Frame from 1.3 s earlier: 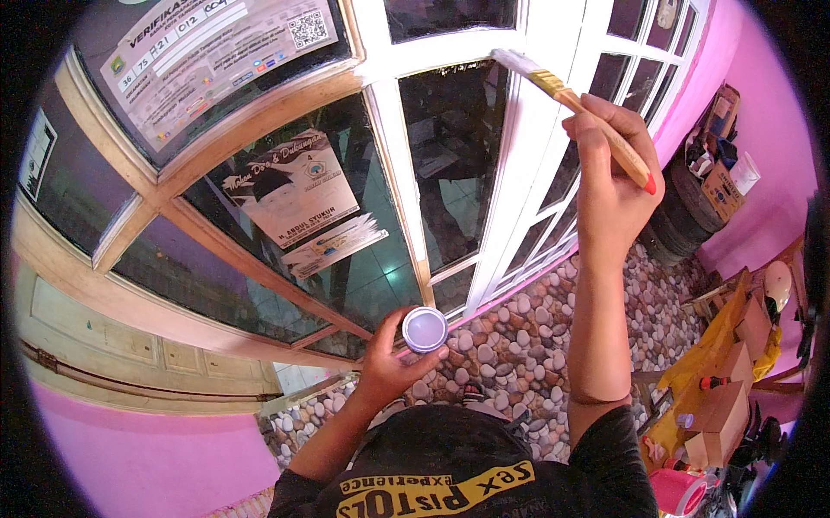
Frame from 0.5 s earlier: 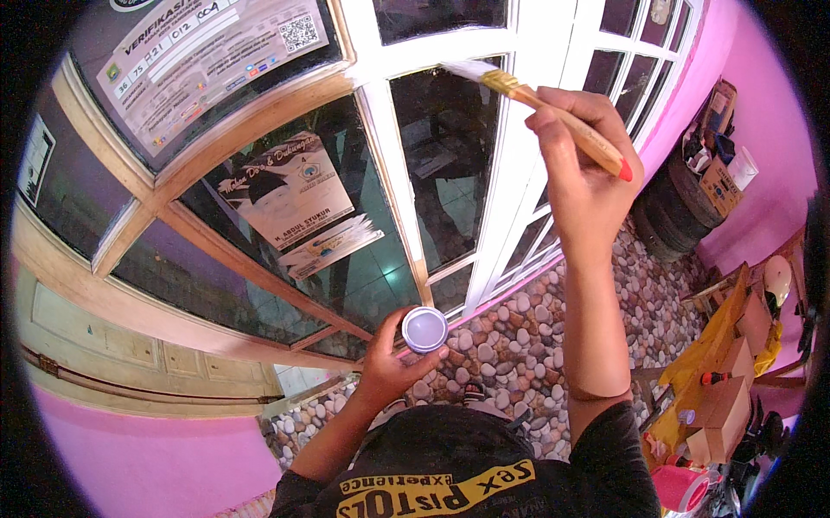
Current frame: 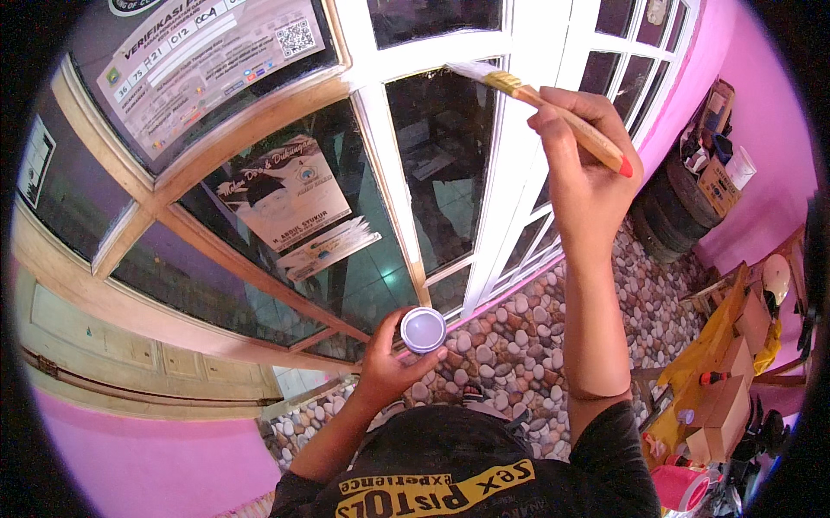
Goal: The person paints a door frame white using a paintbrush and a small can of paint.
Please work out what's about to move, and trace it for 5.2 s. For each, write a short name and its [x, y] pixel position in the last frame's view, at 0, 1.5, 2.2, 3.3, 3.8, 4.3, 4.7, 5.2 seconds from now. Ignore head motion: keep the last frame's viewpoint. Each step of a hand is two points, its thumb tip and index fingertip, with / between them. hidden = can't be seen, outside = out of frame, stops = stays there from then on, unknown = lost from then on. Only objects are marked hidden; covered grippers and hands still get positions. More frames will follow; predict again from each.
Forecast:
wooden paintbrush with red tip: [539, 104] [492, 122] [501, 106] [522, 110] [547, 107] [528, 282] [479, 317] [467, 315]
small paint can: [421, 332] [419, 335] [419, 334] [424, 334] [425, 332] [435, 327] stops
left hand: [443, 353]/[415, 311] [439, 355]/[410, 314] [439, 355]/[411, 315] [444, 354]/[415, 315] [446, 354]/[416, 313] [452, 348]/[424, 303] [456, 348]/[432, 303] [456, 347]/[432, 302]
right hand: [544, 115]/[546, 101] [498, 135]/[501, 116] [505, 118]/[509, 105] [524, 123]/[527, 107] [553, 116]/[557, 106] [531, 288]/[535, 273] [471, 327]/[479, 315] [458, 321]/[465, 311]

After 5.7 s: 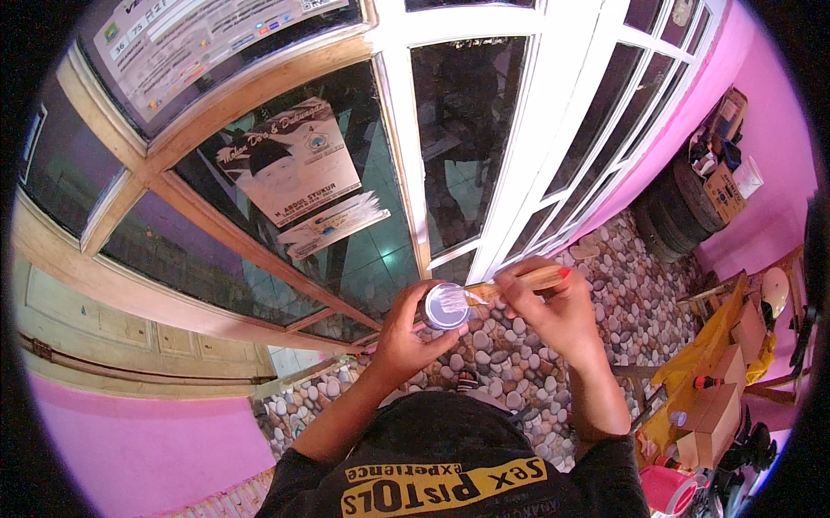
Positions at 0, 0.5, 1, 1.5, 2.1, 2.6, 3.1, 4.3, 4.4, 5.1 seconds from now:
wooden paintbrush with red tip: [502, 286] [500, 296] [515, 295] [530, 274] [527, 94] [544, 83] [565, 86] [600, 97] [576, 98] [526, 111]
small paint can: [446, 307] [448, 307] [450, 307] [446, 301] [421, 316] [418, 315] [421, 314] [424, 316] stops
left hand: [461, 329]/[436, 284] [462, 329]/[440, 284] [466, 328]/[442, 283] [463, 323]/[434, 279] [440, 336]/[411, 296] [438, 334]/[409, 293] [439, 333]/[412, 293] [444, 339]/[416, 298] stops
right hand: [502, 287]/[501, 285] [498, 298]/[499, 289] [539, 278]/[522, 288] [567, 267]/[542, 267] [562, 108]/[541, 91] [569, 94]/[557, 82] [581, 94]/[575, 83] [612, 109]/[608, 99] [586, 114]/[585, 101] [540, 128]/[539, 105]

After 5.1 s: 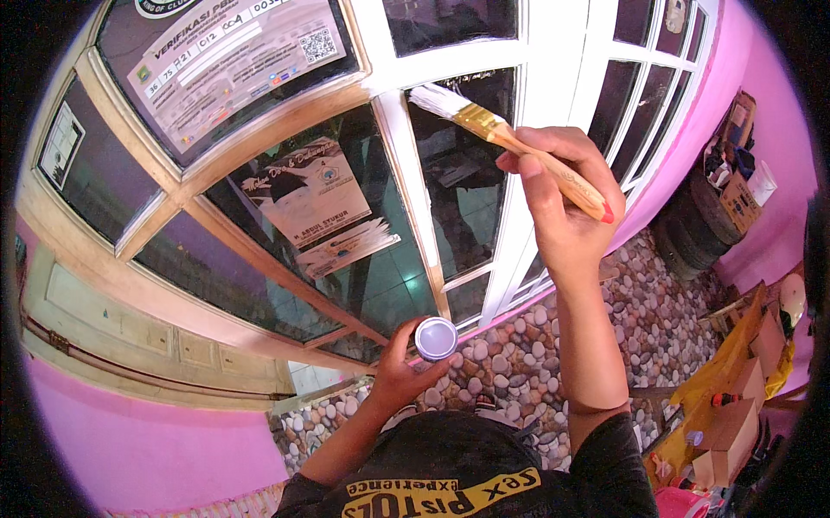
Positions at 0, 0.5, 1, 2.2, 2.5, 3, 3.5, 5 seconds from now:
wooden paintbrush with red tip: [511, 141] [568, 113] [603, 144] [546, 350] [526, 347] [513, 343] [535, 326] [468, 204]
small paint can: [434, 341] [435, 340] [437, 339] [471, 347] [479, 350] [481, 348] [481, 339] [440, 332]
left hand: [452, 361]/[425, 320] [451, 361]/[426, 320] [454, 361]/[429, 319] [489, 364]/[467, 326] [492, 365]/[471, 325] [494, 364]/[476, 325] [498, 357]/[475, 319] [459, 350]/[440, 314]
right hand: [523, 156]/[523, 134] [572, 122]/[572, 109] [619, 146]/[614, 138] [551, 348]/[548, 344] [519, 354]/[522, 341] [508, 349]/[512, 337] [544, 315]/[538, 318] [461, 228]/[485, 204]

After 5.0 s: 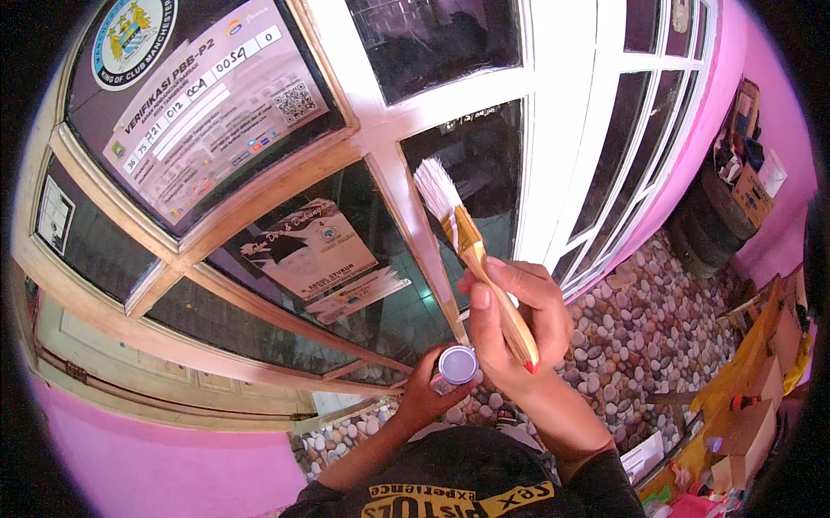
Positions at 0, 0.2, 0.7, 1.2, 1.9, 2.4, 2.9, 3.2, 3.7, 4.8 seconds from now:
wooden paintbrush with red tip: [476, 262] [468, 249] [463, 263] [462, 265] [458, 255] [460, 273] [471, 294] [463, 300] [465, 303] [472, 317]
small paint can: [455, 366] [452, 369] [444, 372] [443, 375] [443, 376] [442, 378] [442, 380] [442, 381] [443, 383] [440, 387]
left hand: [475, 384]/[455, 348] [471, 386]/[452, 352] [464, 391]/[442, 355] [461, 392]/[439, 358] [464, 397]/[436, 355] [461, 398]/[439, 359] [462, 398]/[439, 360] [461, 399]/[441, 363] [461, 402]/[443, 365] [462, 410]/[437, 368]
right hand: [470, 286]/[493, 262] [456, 271]/[481, 247] [455, 276]/[473, 256] [459, 276]/[477, 257] [455, 267]/[473, 250] [460, 282]/[472, 268] [467, 301]/[479, 289] [459, 309]/[468, 296] [461, 313]/[470, 299] [467, 323]/[472, 310]

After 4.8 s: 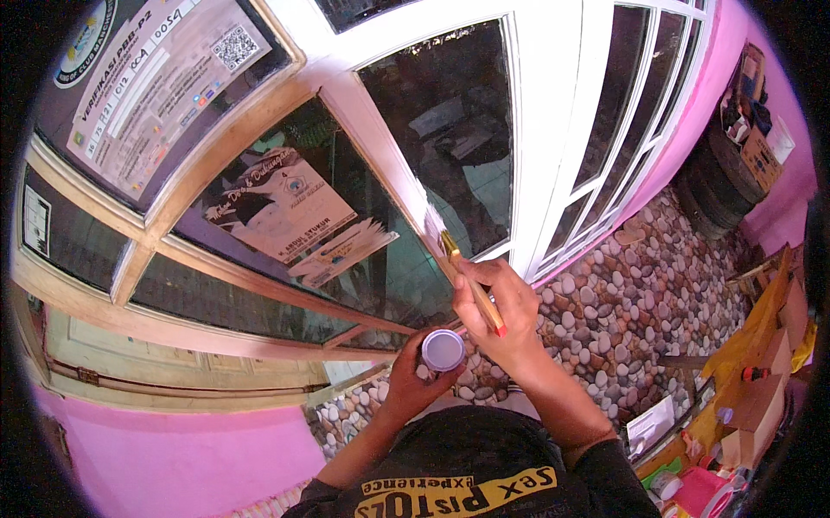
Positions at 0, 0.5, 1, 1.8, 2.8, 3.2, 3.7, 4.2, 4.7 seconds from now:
wooden paintbrush with red tip: [466, 272] [465, 275] [467, 280] [432, 177] [478, 275] [534, 333] [556, 358] [554, 373] [544, 376]
small paint can: [441, 351] [438, 350] [437, 352] [435, 351] [431, 348] [446, 347] [473, 343] [487, 342] [496, 341]
left hand: [464, 375]/[436, 330] [459, 369]/[433, 329] [457, 371]/[430, 330] [456, 366]/[429, 328] [455, 365]/[429, 328] [466, 363]/[442, 327] [490, 362]/[474, 323] [497, 364]/[490, 322] [505, 362]/[501, 317]
right hand: [461, 280]/[465, 264] [459, 293]/[470, 275] [463, 296]/[473, 278] [428, 191]/[445, 166] [482, 291]/[490, 273] [540, 340]/[541, 330] [564, 367]/[560, 353] [559, 381]/[561, 371] [543, 381]/[549, 372]

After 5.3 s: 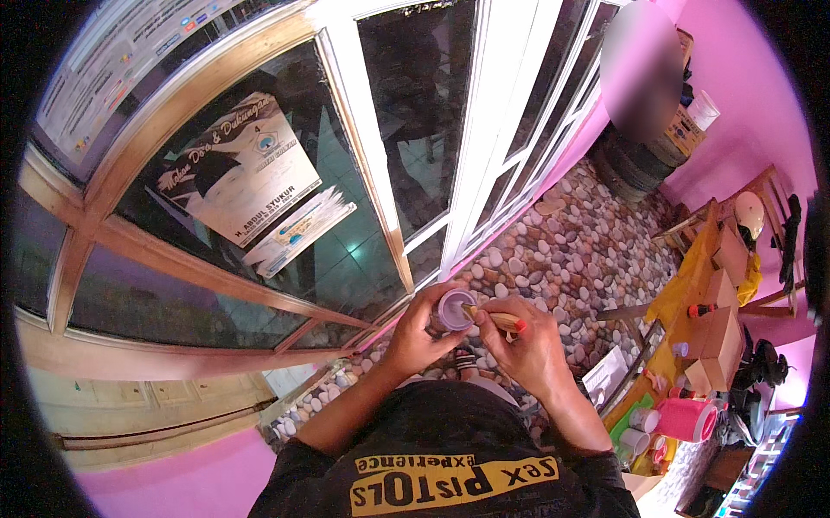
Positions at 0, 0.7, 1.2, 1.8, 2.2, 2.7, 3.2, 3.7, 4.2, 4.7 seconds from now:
wooden paintbrush with red tip: [488, 317] [506, 306] [490, 301] [453, 266] [435, 252] [430, 258] [430, 257] [431, 256] [428, 253] [425, 248]
small paint can: [454, 306] [449, 305] [428, 307] [395, 327] [389, 339] stops
right hand: [482, 322]/[487, 313] [521, 300]/[513, 299] [515, 292]/[505, 297] [467, 270]/[456, 260] [443, 269]/[443, 251] [432, 274]/[434, 257] [433, 271]/[436, 255] [432, 270]/[437, 252] stops

